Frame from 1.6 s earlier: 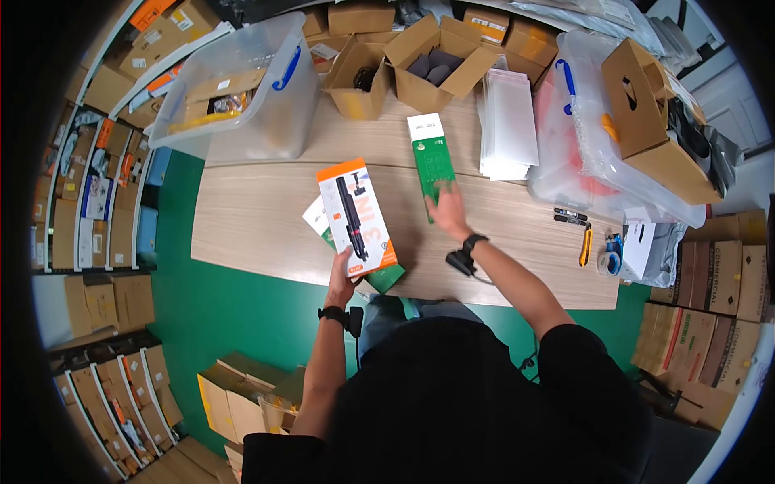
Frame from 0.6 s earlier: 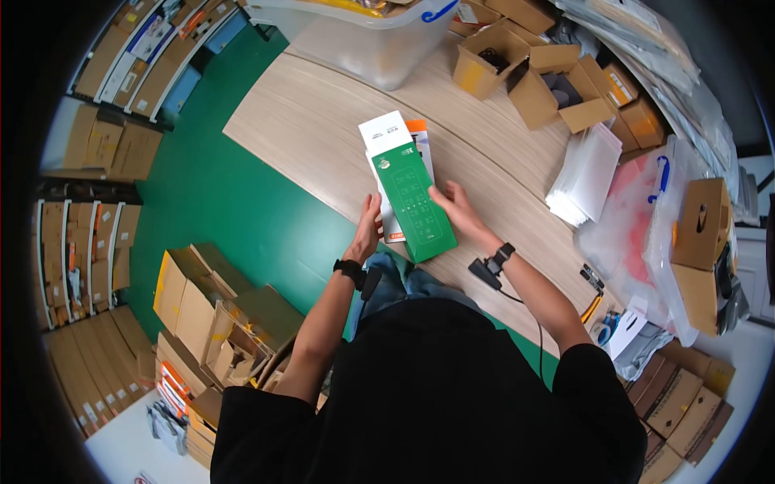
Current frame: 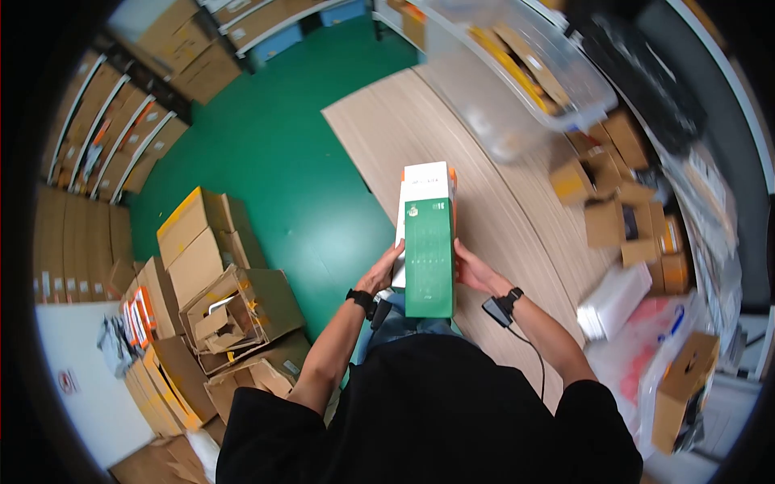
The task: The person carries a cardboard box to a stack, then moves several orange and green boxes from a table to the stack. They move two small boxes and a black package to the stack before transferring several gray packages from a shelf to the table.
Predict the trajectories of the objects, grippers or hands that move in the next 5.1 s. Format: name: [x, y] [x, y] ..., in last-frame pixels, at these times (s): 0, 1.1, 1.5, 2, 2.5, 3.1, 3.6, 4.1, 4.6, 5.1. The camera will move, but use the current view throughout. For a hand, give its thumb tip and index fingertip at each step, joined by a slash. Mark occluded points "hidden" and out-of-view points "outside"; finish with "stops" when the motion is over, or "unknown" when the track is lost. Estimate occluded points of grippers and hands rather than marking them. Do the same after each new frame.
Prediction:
green and white box: [427, 242] [215, 176] [185, 168] [158, 165] [141, 191] [127, 258] [128, 316] [127, 309] [139, 315] [144, 322]
green and white box: hidden hidden hidden [184, 149] [164, 167] [145, 235] [148, 300] [154, 323] stops
orange and white tripod box: [452, 212] [236, 161] [200, 153] [168, 149] [146, 176] [128, 249] [132, 322] [139, 317] [135, 323] [133, 306]
left hand: [404, 239]/[411, 239] [179, 175]/[194, 168] [157, 171]/[167, 164] [135, 161]/[143, 156] [121, 185]/[127, 182] [112, 253]/[117, 252] [117, 314]/[122, 313] [115, 302]/[122, 307] [122, 310]/[128, 313] [124, 306]/[131, 308]
right hand: [457, 239]/[438, 247] [201, 146]/[206, 146] [171, 146]/[174, 147] [146, 142]/[147, 147] [125, 170]/[127, 179] [106, 241]/[110, 251] [110, 307]/[115, 319] [118, 305]/[123, 317] [116, 307]/[116, 319] [113, 294]/[116, 304]

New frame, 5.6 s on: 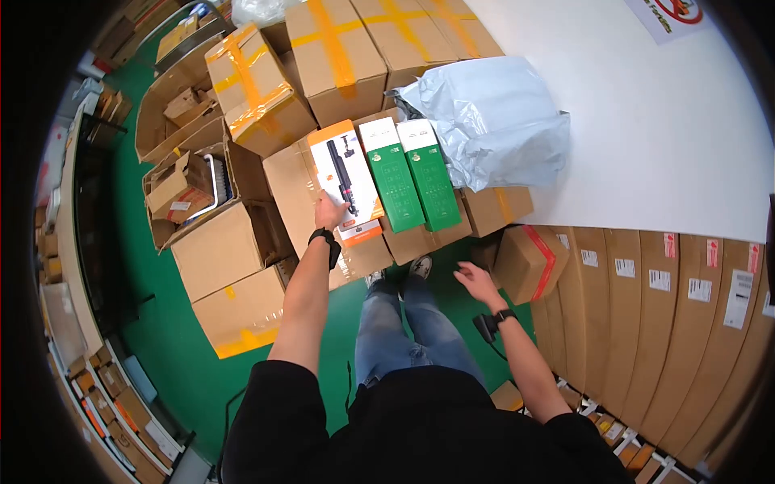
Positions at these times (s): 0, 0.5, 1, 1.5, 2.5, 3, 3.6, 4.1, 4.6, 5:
left hand: [344, 206]/[324, 192] [329, 317]/[326, 313] [327, 455]/[324, 450] outside [190, 446]/[189, 445] [146, 396]/[146, 395] [87, 325]/[87, 324] [68, 282]/[67, 283] [51, 273]/[51, 277] [58, 269]/[57, 268]
right hand: [455, 275]/[459, 264] [497, 378]/[497, 376] [450, 395]/[451, 390] [354, 412]/[357, 410] [167, 362]/[168, 357] [138, 315]/[140, 308] [98, 250]/[99, 247] [79, 219]/[80, 219] [62, 226]/[62, 227] [46, 241]/[47, 240]

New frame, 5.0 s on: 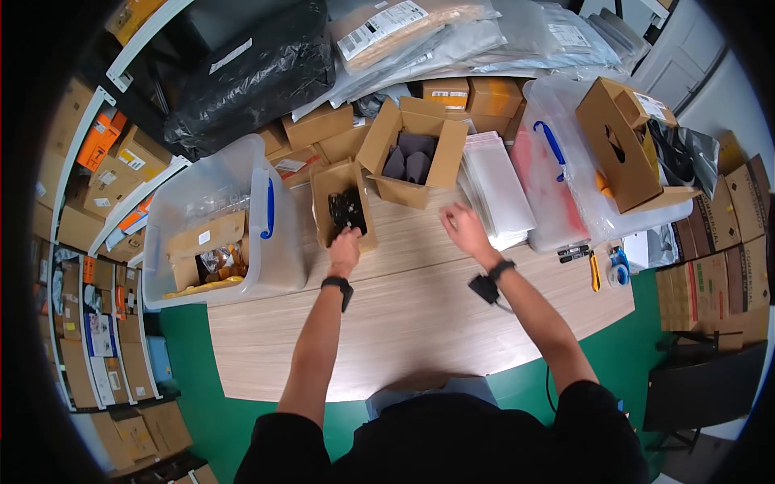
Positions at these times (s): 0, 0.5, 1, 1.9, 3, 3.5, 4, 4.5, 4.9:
small cardboard box of black cables: [343, 207] [346, 260] [369, 267] [543, 299] [540, 317] stops
open cardboard box of gray items: [411, 155] [415, 161] [459, 284] [598, 303] stops
large black plastic package: [248, 80] [248, 80] [248, 80] [248, 80] [248, 80] [248, 94] [266, 92] [264, 127] [267, 210]
left hand: [356, 245]/[359, 236] [369, 304]/[369, 296] [390, 326]/[394, 317] [564, 362]/[571, 354] [243, 362]/[239, 355] [167, 169]/[148, 181] [176, 128]/[181, 143] [150, 193]/[158, 192] [153, 309]/[160, 307]
right hand: [443, 215]/[446, 215] [410, 197]/[410, 196] [471, 344]/[473, 340] [597, 357]/[599, 353] [445, 277]/[448, 264] [264, 85]/[309, 41] [248, 74]/[284, 75] [241, 100]/[293, 83] [263, 197]/[284, 196]

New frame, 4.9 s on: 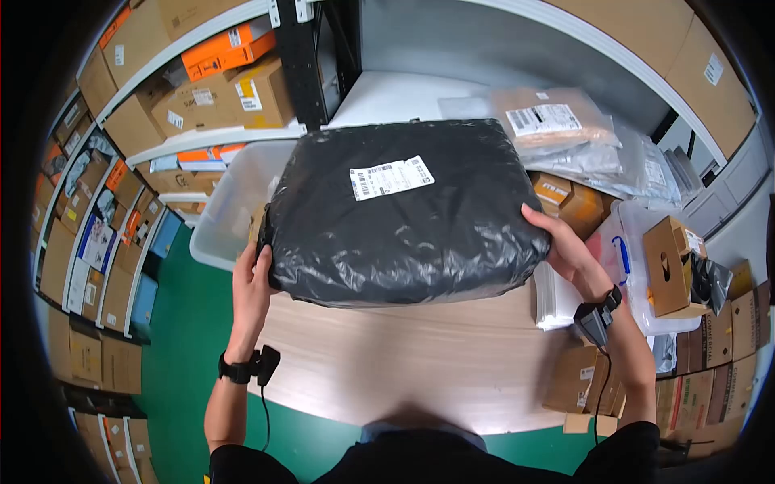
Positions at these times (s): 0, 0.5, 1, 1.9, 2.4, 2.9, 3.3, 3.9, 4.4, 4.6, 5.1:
large black plastic package: [403, 209] [383, 271] [385, 340] outside outside [172, 471] [153, 475] outside outside hidden outside
left hand: [268, 245]/[275, 249] [264, 366]/[270, 354] [298, 460]/[298, 448] outside outside outside outside unknown
right hand: [526, 208]/[509, 213] [502, 322]/[498, 304] [490, 419]/[488, 390] outside outside/[204, 479] [135, 445]/[136, 441] [121, 451]/[123, 448] unknown

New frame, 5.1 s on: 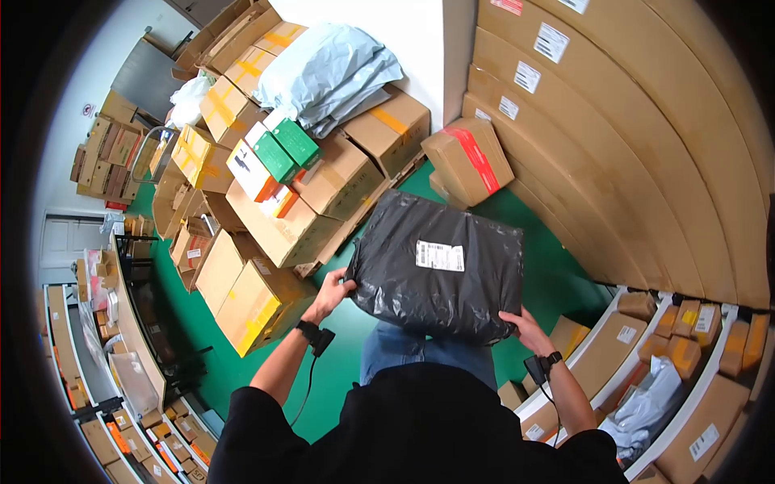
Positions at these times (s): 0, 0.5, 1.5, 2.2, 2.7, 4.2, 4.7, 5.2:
large black plastic package: [436, 266] [397, 226] [260, 76] [290, 72] [290, 72] [290, 72] hidden hidden
left hand: [355, 287]/[362, 279] [290, 232]/[297, 223] [200, 121]/[199, 120] [306, 314]/[307, 320] [353, 398]/[356, 397] [182, 416]/[183, 415] [159, 374]/[160, 374] [134, 351]/[135, 353]
right hand: [502, 315]/[506, 298] [415, 255]/[422, 242] [256, 26]/[258, 16] [284, 84]/[289, 76] [224, 189]/[225, 185] [179, 366]/[181, 363] [155, 315]/[156, 313] [133, 320]/[133, 319]

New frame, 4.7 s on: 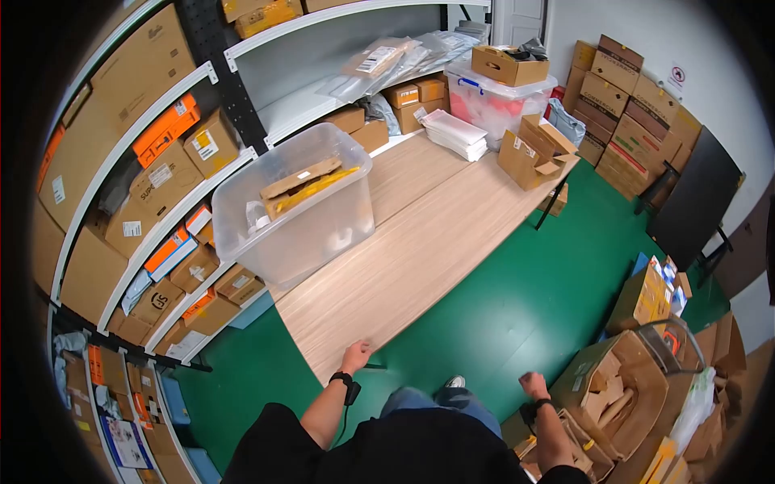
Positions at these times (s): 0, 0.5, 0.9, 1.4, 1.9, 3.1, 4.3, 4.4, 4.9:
tan and clear plastic packages: [378, 59] [378, 59] [378, 59] [381, 64] [363, 71] [372, 98] [493, 258] [504, 269] [559, 373]
flat gray plastic package: hidden hidden [403, 77] [403, 77] [403, 77] [376, 78] [470, 228] [475, 232] [469, 353]
left hand: [370, 349]/[367, 344] [415, 214]/[409, 211] [423, 85]/[409, 74] [412, 55]/[402, 46] [375, 50]/[376, 41] [391, 76]/[392, 62] [500, 241]/[491, 232] [513, 251]/[502, 244] [595, 368]/[584, 377]
right hand: [519, 379]/[522, 379] [491, 221]/[492, 219] [476, 173]/[476, 167] [482, 167]/[479, 168] [453, 104]/[450, 104] [411, 50]/[425, 51] [495, 185]/[489, 187] [505, 194]/[496, 195] [524, 309]/[516, 315]

